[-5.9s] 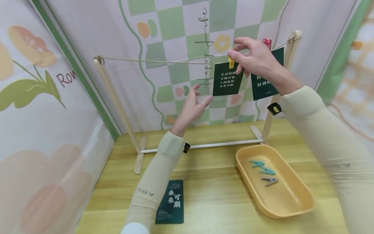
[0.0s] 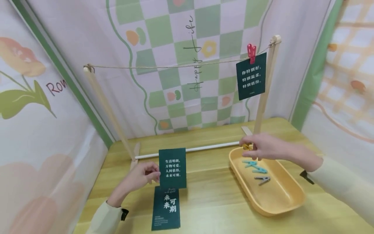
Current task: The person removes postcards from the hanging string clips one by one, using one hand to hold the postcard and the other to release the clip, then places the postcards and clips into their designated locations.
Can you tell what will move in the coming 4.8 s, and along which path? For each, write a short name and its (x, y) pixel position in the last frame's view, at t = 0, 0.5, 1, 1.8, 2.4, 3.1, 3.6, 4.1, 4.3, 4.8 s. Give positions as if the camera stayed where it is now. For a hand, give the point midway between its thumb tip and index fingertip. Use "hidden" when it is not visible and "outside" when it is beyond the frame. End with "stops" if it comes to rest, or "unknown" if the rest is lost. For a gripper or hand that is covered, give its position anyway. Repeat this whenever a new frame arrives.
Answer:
dark green postcard with four lines of text: (173, 168) (168, 186) (164, 198) (165, 206) stops
yellow clothespin: (247, 148) (255, 163) (262, 174) (261, 177) (260, 178) (266, 184) stops
left hand: (168, 175) (162, 192) (158, 203) (161, 208) (161, 208) (162, 202) (171, 183) (178, 171) (181, 166) (191, 150)
right hand: (249, 152) (256, 169) (266, 182) (269, 184) (267, 184) (265, 167) (259, 139) (254, 117) (257, 102) (259, 70)

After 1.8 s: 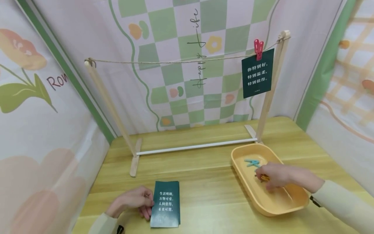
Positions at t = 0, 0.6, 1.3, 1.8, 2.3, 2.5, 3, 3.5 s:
yellow clothespin: (265, 178) (264, 179) (270, 185) stops
left hand: (161, 206) (162, 206) (162, 199) (172, 181) (179, 169) (183, 164) (193, 149) (209, 135)
right hand: (272, 185) (270, 185) (269, 167) (264, 139) (259, 116) (262, 100) (266, 67) (275, 33)

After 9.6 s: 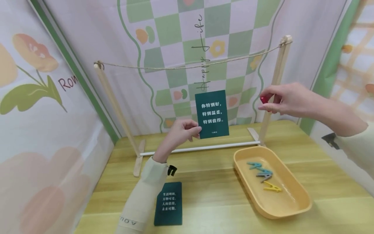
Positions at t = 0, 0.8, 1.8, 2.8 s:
dark green postcard with three lines of text: (212, 114) (193, 139) (170, 170) (169, 199)
red clothespin: (264, 99) (261, 139) (267, 175) (270, 188)
left hand: (209, 129) (189, 153) (167, 182) (163, 209)
right hand: (269, 108) (266, 147) (271, 182) (277, 196)

